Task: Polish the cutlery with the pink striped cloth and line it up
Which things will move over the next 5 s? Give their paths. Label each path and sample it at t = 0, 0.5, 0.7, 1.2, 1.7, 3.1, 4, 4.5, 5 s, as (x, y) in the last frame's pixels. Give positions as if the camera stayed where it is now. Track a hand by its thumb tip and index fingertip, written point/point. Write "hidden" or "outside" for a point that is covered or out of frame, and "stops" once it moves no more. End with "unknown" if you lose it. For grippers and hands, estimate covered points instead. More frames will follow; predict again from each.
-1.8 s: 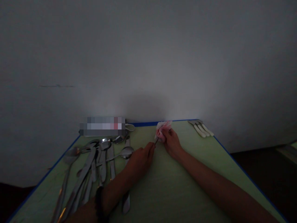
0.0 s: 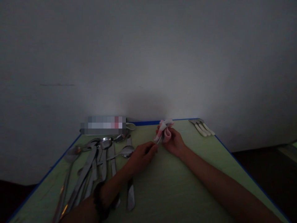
pink striped cloth: (164, 131) (162, 131) (162, 132) (163, 137) (164, 136) (167, 128) (167, 129) (164, 133) (164, 132)
small metal spoon: (157, 142) (155, 143) (156, 143) (156, 148) (156, 148) (160, 143) (158, 143) stops
left hand: (157, 147)/(156, 155) (155, 146)/(153, 157) (155, 147)/(153, 158) (156, 153)/(152, 167) (156, 150)/(153, 167) (156, 154)/(154, 162) (154, 147)/(149, 165) (152, 156)/(154, 157) (155, 154)/(156, 151)
right hand: (166, 129)/(163, 125) (162, 130)/(163, 129) (161, 132)/(163, 129) (162, 140)/(159, 133) (162, 139)/(159, 135) (168, 126)/(168, 125) (169, 124)/(165, 126) (162, 128)/(162, 128) (162, 129)/(161, 129)

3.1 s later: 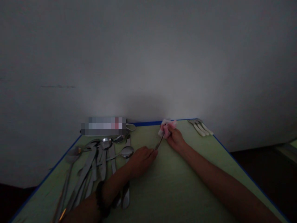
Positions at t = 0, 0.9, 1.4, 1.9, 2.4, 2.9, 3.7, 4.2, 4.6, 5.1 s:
left hand: (156, 153)/(153, 162) (153, 146)/(149, 164) (152, 155)/(153, 156) (155, 153)/(156, 151) (155, 144)/(154, 149) (152, 144)/(155, 140) (152, 143)/(154, 136) (153, 145)/(155, 142) (153, 145)/(157, 139) (158, 156)/(162, 144)
right hand: (167, 125)/(167, 125) (168, 124)/(165, 126) (162, 128)/(161, 128) (161, 129)/(160, 129) (162, 128)/(162, 129) (163, 128)/(163, 128) (164, 128)/(162, 130) (165, 127)/(162, 128) (171, 123)/(166, 127) (169, 123)/(166, 125)

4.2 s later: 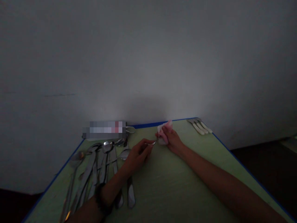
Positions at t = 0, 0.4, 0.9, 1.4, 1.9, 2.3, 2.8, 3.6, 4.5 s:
pink striped cloth: (164, 133) (167, 130) (168, 130) (164, 133) (169, 129) (164, 134) (170, 128) (169, 127) (165, 133)
small metal spoon: (155, 141) (158, 140) (164, 141) (160, 139) (161, 138) (160, 140) (162, 141) (162, 140) (162, 138)
left hand: (153, 146)/(155, 143) (152, 146)/(157, 140) (158, 157)/(161, 145) (157, 152)/(159, 145) (156, 152)/(159, 152) (158, 152)/(158, 158) (156, 153)/(160, 151) (156, 153)/(160, 152) (156, 146)/(155, 154)
right hand: (164, 127)/(161, 129) (169, 124)/(164, 128) (168, 124)/(165, 126) (164, 127)/(161, 128) (168, 124)/(166, 126) (164, 128)/(162, 130) (169, 124)/(166, 126) (169, 124)/(166, 128) (166, 125)/(162, 131)

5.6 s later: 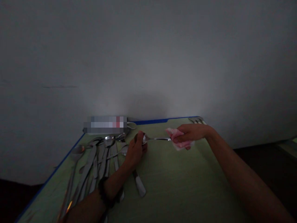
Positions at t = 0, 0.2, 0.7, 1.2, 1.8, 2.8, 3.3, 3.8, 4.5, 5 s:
pink striped cloth: (179, 139) (168, 144) (164, 138) (156, 144) (164, 141) (168, 141) (180, 136) (163, 145) (170, 137) (159, 127)
small metal spoon: (159, 139) (155, 141) (156, 138) (150, 144) (155, 140) (157, 140) (163, 136) (154, 141) (154, 135) (150, 130)
right hand: (176, 142)/(181, 147) (168, 146)/(174, 150) (166, 142)/(168, 141) (161, 147)/(160, 145) (166, 144)/(167, 145) (165, 145)/(173, 147) (177, 140)/(181, 143) (160, 149)/(167, 150) (166, 141)/(173, 146) (155, 130)/(160, 135)

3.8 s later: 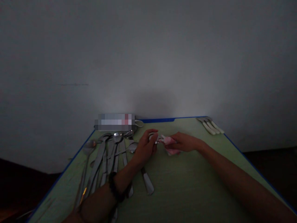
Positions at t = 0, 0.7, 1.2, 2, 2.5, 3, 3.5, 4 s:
pink striped cloth: (170, 145) (177, 137) (167, 127) (170, 122) (168, 123) (183, 115) (172, 125) (163, 126)
small metal spoon: (161, 140) (161, 134) (158, 130) (152, 122) (155, 122) (153, 117) (150, 122) (153, 122)
left hand: (158, 134)/(158, 134) (155, 133)/(153, 130) (162, 121)/(157, 130) (141, 114)/(136, 127) (152, 119)/(145, 129) (134, 109)/(129, 127) (137, 110)/(128, 129) (150, 112)/(147, 130)
right hand: (167, 148)/(173, 150) (173, 141)/(180, 146) (163, 130)/(168, 135) (169, 125)/(175, 131) (166, 127)/(168, 131) (178, 117)/(183, 126) (171, 127)/(174, 132) (162, 128)/(164, 132)

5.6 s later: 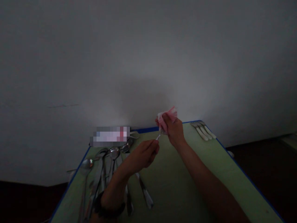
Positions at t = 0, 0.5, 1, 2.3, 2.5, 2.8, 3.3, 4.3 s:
pink striped cloth: (167, 119) (164, 125) (168, 141) (184, 141) (182, 142) (179, 143) stops
small metal spoon: (159, 136) (158, 138) (148, 132) (197, 149) (194, 142) (194, 141) (195, 142) (196, 135)
left hand: (160, 145)/(155, 155) (159, 144)/(156, 152) (147, 142)/(144, 148) (189, 152)/(187, 144) (185, 152)/(181, 145) (180, 151)/(177, 145) (179, 150)/(176, 147) (177, 151)/(175, 146)
right hand: (165, 115)/(161, 117) (166, 119)/(160, 122) (166, 138)/(166, 141) (193, 139)/(191, 145) (194, 142)/(192, 142) (198, 144)/(195, 141) (203, 155)/(198, 148) (199, 145)/(198, 139)

